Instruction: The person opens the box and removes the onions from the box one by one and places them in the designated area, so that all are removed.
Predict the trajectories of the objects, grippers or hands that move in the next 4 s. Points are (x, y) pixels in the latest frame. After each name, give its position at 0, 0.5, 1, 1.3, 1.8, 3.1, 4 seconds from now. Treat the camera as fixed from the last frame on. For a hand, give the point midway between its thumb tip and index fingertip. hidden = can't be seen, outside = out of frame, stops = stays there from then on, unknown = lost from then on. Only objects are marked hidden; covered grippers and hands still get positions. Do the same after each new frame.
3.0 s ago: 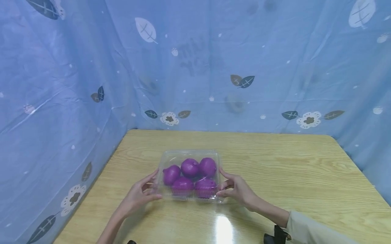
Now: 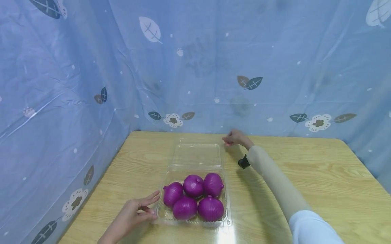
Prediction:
purple onion: (213, 184) (213, 184) (213, 184) (213, 184) (220, 192) (222, 192) (238, 192)
right hand: (225, 142) (223, 148) (220, 176) (215, 177) (211, 184) (214, 188) (226, 180)

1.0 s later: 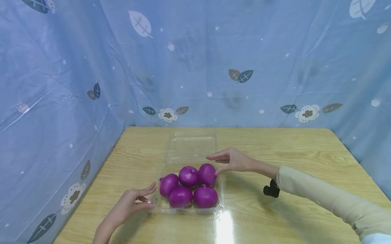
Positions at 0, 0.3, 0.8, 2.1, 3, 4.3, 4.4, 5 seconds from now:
purple onion: (207, 174) (207, 174) (207, 176) (206, 174) (218, 171) (246, 159) stops
right hand: (213, 167) (209, 169) (205, 175) (207, 178) (218, 171) (245, 158) (247, 158) (248, 159)

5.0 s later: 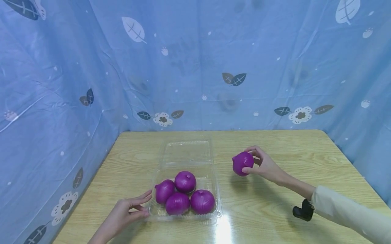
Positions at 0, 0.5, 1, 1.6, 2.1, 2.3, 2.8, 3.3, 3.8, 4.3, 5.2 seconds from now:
purple onion: (243, 163) (242, 166) (236, 159) (231, 148) (229, 139) (229, 139) (227, 142) (226, 145) stops
right hand: (244, 161) (241, 167) (236, 161) (231, 149) (228, 139) (228, 140) (226, 141) (228, 144) (229, 146) (229, 146) (232, 145)

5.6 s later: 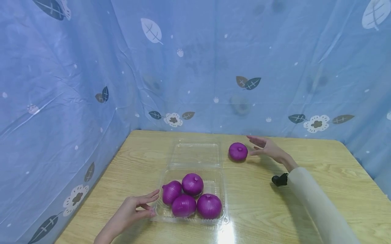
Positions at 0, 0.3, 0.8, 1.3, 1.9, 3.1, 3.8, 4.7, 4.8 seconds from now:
purple onion: (209, 206) (209, 206) (209, 206) (209, 206) (209, 206) (211, 199) (217, 190) (219, 195) (220, 195)
right hand: (251, 145) (263, 143) (257, 160) (234, 191) (211, 196) (210, 202) (215, 196) (217, 199) (217, 200)

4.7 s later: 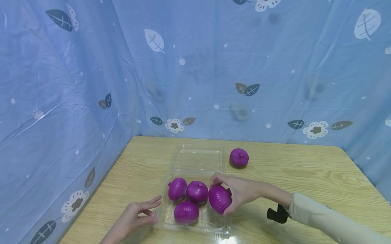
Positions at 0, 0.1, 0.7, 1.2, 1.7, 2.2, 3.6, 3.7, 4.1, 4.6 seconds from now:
purple onion: (220, 199) (220, 199) (234, 185) (255, 184) (268, 171) (269, 158) (265, 155) stops
right hand: (217, 203) (218, 204) (228, 189) (254, 187) (267, 172) (268, 159) (264, 155) stops

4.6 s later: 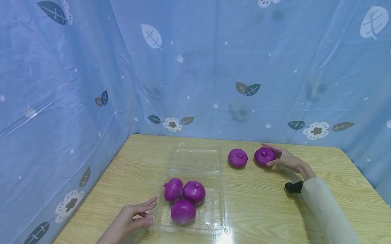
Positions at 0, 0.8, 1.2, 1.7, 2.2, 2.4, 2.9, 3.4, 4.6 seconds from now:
purple onion: (194, 192) (194, 192) (194, 192) (194, 192) (194, 192) (194, 192) (194, 192) (195, 194) (204, 190)
right hand: (266, 156) (280, 153) (284, 159) (265, 180) (233, 202) (223, 201) (199, 194) (195, 198) (201, 197)

